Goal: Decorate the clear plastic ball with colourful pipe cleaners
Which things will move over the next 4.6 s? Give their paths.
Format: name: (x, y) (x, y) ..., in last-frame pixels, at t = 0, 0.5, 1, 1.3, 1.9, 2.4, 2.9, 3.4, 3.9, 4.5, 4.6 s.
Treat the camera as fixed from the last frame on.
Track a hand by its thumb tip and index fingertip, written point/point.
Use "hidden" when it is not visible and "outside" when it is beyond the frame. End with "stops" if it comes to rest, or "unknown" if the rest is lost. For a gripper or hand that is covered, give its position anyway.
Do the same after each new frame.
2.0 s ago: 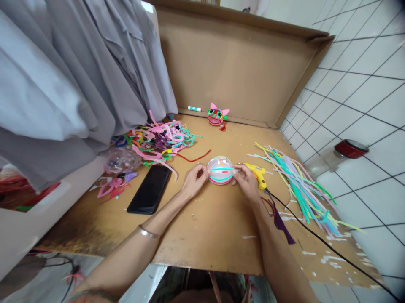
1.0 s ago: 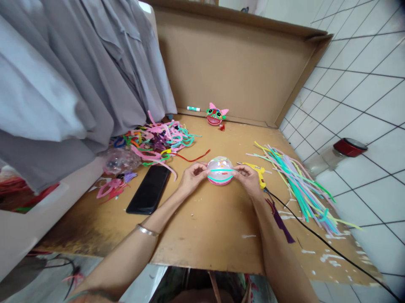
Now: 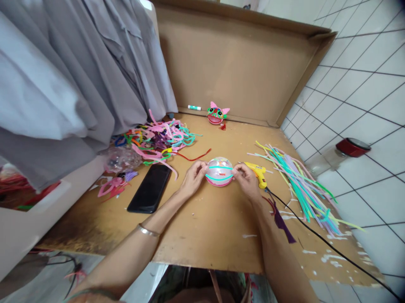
left hand: (208, 167)/(205, 172) (206, 166)/(205, 171) (210, 169)/(205, 172) (209, 175)/(204, 171) (209, 177)/(204, 170) (209, 177)/(204, 170) (209, 177)/(202, 169) (210, 177)/(205, 174) (210, 174)/(206, 174) stops
right hand: (233, 170)/(234, 174) (233, 169)/(234, 173) (231, 172)/(234, 173) (230, 175)/(235, 172) stops

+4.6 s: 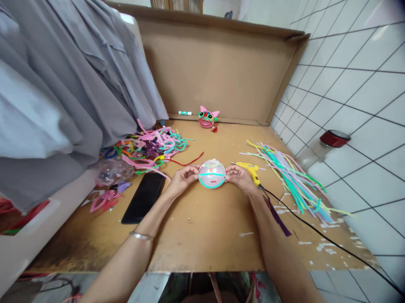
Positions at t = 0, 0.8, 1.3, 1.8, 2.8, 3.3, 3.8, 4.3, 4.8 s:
teal pipe cleaner: (212, 174) (211, 178) (211, 177) (210, 177) (210, 177) (204, 180) stops
left hand: (201, 177)/(197, 175) (200, 177)/(196, 172) (201, 177)/(196, 172) (200, 177)/(196, 173) (198, 172)/(198, 172) (210, 184)/(198, 167) stops
right hand: (224, 178)/(226, 172) (223, 180)/(221, 170) (224, 179)/(221, 170) (223, 179)/(222, 170) (222, 179)/(221, 171) (214, 181)/(215, 173) stops

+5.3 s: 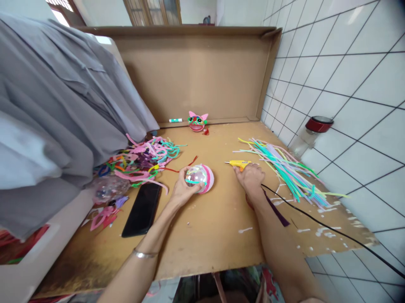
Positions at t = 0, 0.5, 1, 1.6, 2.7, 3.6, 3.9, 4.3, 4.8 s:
yellow hot glue gun: (242, 165) (241, 161) (232, 156) (224, 162) (224, 163) (223, 164) (222, 164) (223, 164) (230, 159)
right hand: (237, 167)/(250, 167) (241, 165)/(249, 164) (231, 165)/(236, 162) (227, 169)/(229, 165) (227, 170)/(226, 166) (228, 171)/(227, 168) (227, 171)/(225, 169) (229, 171)/(227, 170) (230, 166)/(234, 166)

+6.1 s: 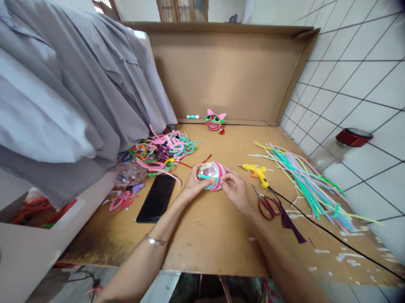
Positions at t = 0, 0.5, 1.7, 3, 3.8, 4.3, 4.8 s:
right hand: (222, 182)/(221, 182) (221, 183)/(220, 184) (223, 183)/(221, 184) (223, 182)/(230, 178) stops

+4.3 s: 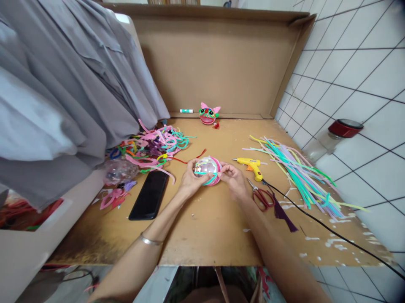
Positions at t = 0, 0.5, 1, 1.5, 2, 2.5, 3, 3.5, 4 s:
right hand: (217, 173)/(222, 173) (219, 172)/(222, 171) (224, 165)/(222, 172) (219, 171)/(224, 171) stops

